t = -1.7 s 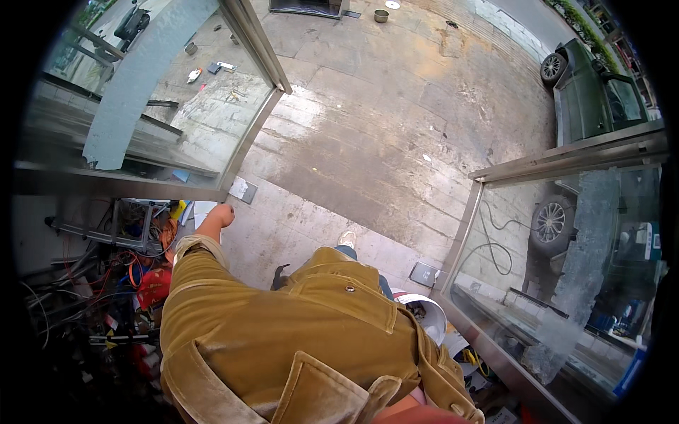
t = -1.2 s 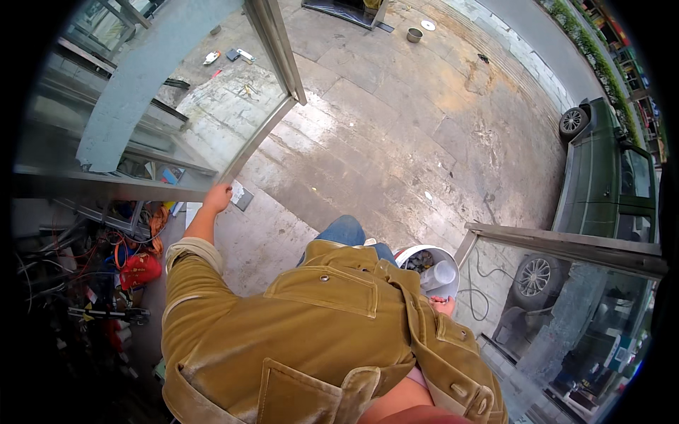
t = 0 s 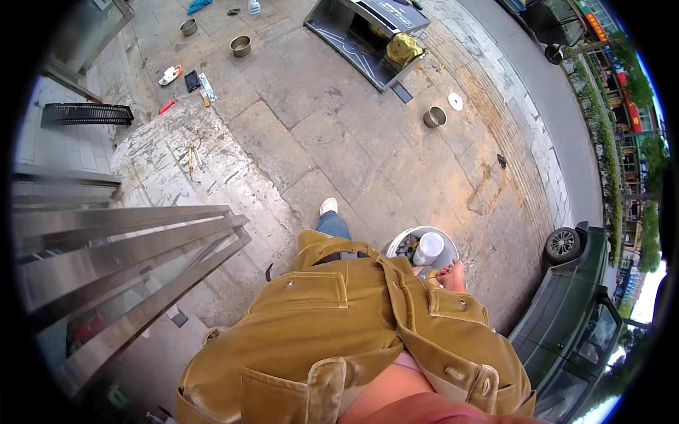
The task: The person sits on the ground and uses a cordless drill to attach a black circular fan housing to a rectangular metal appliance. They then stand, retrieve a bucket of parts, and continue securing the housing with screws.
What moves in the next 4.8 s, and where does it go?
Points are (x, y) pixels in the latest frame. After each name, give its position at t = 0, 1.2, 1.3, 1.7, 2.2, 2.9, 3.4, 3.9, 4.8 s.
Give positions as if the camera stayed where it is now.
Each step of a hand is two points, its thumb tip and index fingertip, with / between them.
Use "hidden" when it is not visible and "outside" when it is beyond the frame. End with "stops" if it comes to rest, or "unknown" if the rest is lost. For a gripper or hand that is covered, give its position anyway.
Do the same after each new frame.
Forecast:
white plastic bucket of parts: (422, 254) (344, 73) (344, 70) (330, 56) (337, 56) stops
metal range hood with black glass panel: (366, 37) (366, 37) (366, 37) (366, 37) (366, 37) (366, 37) (383, 39) (389, 42) (392, 27)
left hand: (264, 305)/(264, 303) (274, 154)/(272, 159) (276, 152)/(272, 158) (301, 114)/(297, 120) (368, 68)/(364, 72) (393, 27)/(384, 31) (412, 42)/(399, 45) (411, 43)/(398, 45) (407, 40)/(393, 47)
right hand: (452, 260)/(449, 267) (355, 39)/(357, 43) (349, 39)/(351, 42) (357, 25)/(355, 25) (469, 67)/(468, 71) (476, 49)/(478, 52) (428, 20)/(432, 22) (422, 19)/(423, 24) (431, 3)/(433, 5)

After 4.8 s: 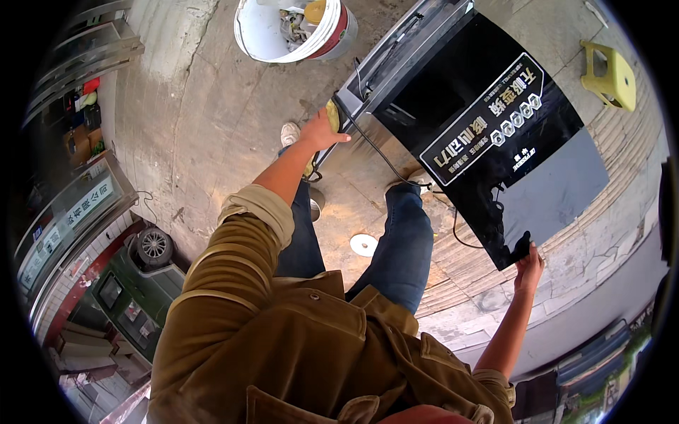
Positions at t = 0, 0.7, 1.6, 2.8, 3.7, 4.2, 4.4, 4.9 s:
white plastic bucket of parts: (294, 29) (294, 29) (294, 29) (352, 53) (298, 91) (265, 108) (263, 127) (274, 135)
metal range hood with black glass panel: (467, 122) (503, 141) (510, 145) (506, 135) (507, 145) (505, 150) (505, 152) (510, 159)
yellow rag: (331, 117) (339, 131) (362, 145) (347, 123) stops
left hand: (349, 139)/(321, 110) (372, 143)/(349, 116) (383, 158)/(363, 133) (313, 59)/(312, 72) (257, 100)/(261, 114) (228, 119)/(226, 132) (235, 149)/(231, 152) (369, 120)/(378, 94)
right hand: (534, 243)/(528, 246) (563, 272)/(556, 280) (569, 269)/(573, 267) (553, 263)/(567, 265) (560, 261)/(567, 264) (564, 269)/(576, 271) (565, 277)/(581, 284) (564, 288)/(577, 296)

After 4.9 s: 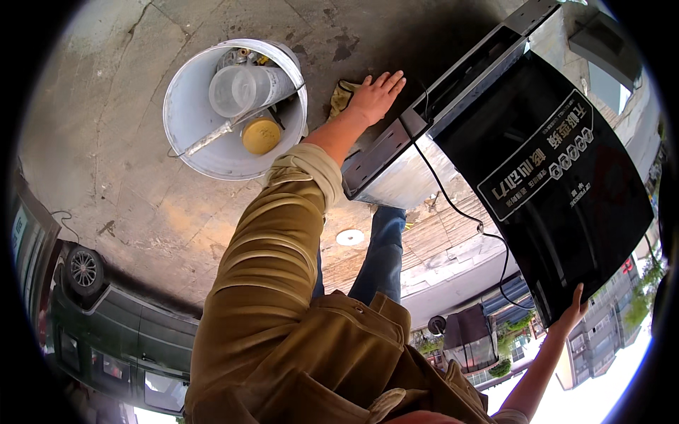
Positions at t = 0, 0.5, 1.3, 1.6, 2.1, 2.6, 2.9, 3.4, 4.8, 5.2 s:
metal range hood with black glass panel: (515, 159) (513, 159) (506, 130) (498, 98) (483, 60) (477, 54) (481, 40) (453, 42) (434, 37) (423, 56)
black power cord: (454, 207) (463, 217) (441, 262) (422, 249) (373, 179) (363, 155) (360, 155) (371, 150) (284, 56) (284, 56)
left hand: (384, 106)/(406, 77) (396, 125)/(402, 118) (355, 266)/(360, 251) (341, 252)/(343, 244) (321, 244)/(322, 231) (316, 238)/(318, 224) (315, 239)/(318, 223) (321, 233)/(325, 218) (496, 200)/(519, 156) (487, 199)/(516, 145)
right hand: (583, 282)/(583, 283) (575, 287)/(582, 285) (595, 219)/(599, 217) (544, 54)/(550, 68) outside outside outside outside (470, 299)/(471, 292) (437, 303)/(437, 293)

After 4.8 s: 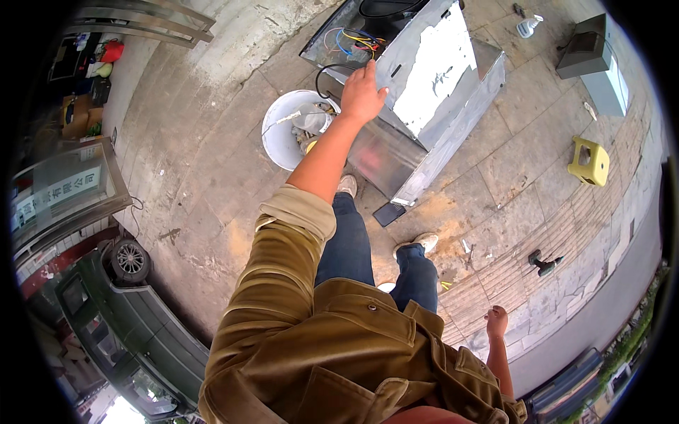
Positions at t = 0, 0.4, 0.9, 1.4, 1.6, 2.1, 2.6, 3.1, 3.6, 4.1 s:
metal range hood with black glass panel: (414, 85) (411, 99) (419, 90) stops
teal and black cordless drill: (544, 264) (544, 264) (544, 264) (544, 264) (544, 264) (544, 264) (544, 264) (537, 274) (515, 293) (517, 298)
screw with washer: hidden hidden hidden hidden hidden hidden hidden hidden (526, 258) (507, 249)
left hand: (385, 88)/(369, 60) (377, 87)/(372, 61) (365, 161)/(375, 146) (441, 268)/(449, 258) (457, 266)/(462, 258) (533, 256)/(534, 250) (549, 270)/(551, 260) (546, 277)/(545, 270) (523, 270)/(517, 268) (502, 249)/(503, 247)
right hand: (491, 310)/(493, 305) (437, 277)/(438, 271) (418, 315)/(418, 311) (431, 363)/(430, 360) (433, 362)/(431, 359) (503, 337)/(503, 334) (518, 293)/(520, 291) (526, 298)/(530, 299) (517, 295)/(521, 292) (515, 298)/(518, 293)

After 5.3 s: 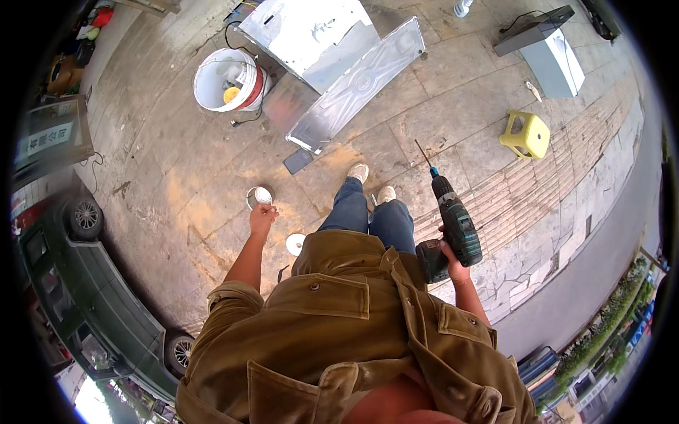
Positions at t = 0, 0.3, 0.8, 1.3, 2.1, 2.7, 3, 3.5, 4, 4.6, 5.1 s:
teal and black cordless drill: (454, 225) (447, 201) (326, 149) (150, 155) (90, 75) (88, 41) (112, 3) outside hidden outside hidden
screw with washer: hidden hidden hidden hidden (82, 124) (97, 28) outside hidden hidden hidden outside
left hand: (273, 210)/(273, 209) (260, 242)/(260, 242) (254, 282)/(253, 282) (170, 260)/(169, 261) (89, 126)/(89, 127) (99, 28)/(100, 27) outside unknown
right hand: (442, 244)/(446, 229) (436, 221)/(436, 205) (341, 172)/(332, 155) (172, 170)/(164, 143) (98, 88)/(103, 69) (84, 57)/(98, 46) (106, 22)/(121, 9) outside outside outside outside

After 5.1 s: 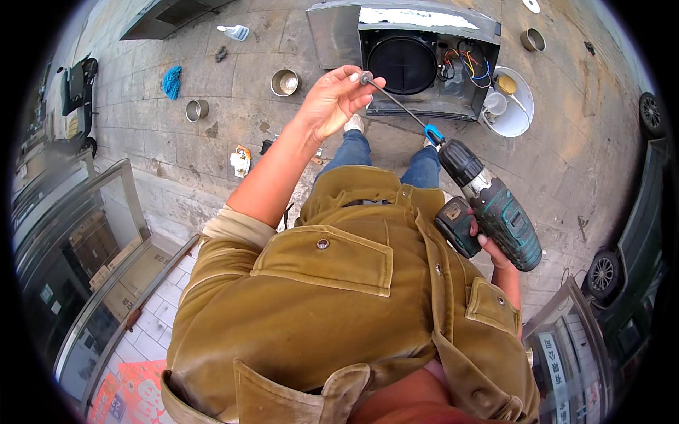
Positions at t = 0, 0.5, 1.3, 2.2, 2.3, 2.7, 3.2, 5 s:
teal and black cordless drill: (495, 212) (447, 254) (424, 204) (428, 180) (427, 181) (438, 175) (430, 175) (459, 128)
screw with washer: (366, 77) (423, 110) (430, 87) (439, 60) (426, 58) (440, 65) (432, 62) (437, 47)
left hand: (354, 75)/(363, 72) (417, 101)/(421, 102) (428, 81)/(431, 83) (435, 52)/(441, 64) (432, 51)/(437, 62) (421, 53)/(433, 49) (411, 51)/(425, 53) (418, 52)/(430, 52)
right hand: (477, 238)/(477, 208) (426, 269)/(445, 244) (415, 211)/(421, 198) (409, 182)/(428, 169) (408, 184)/(427, 170) (422, 181)/(428, 171) (415, 175)/(430, 164) (454, 129)/(463, 116)

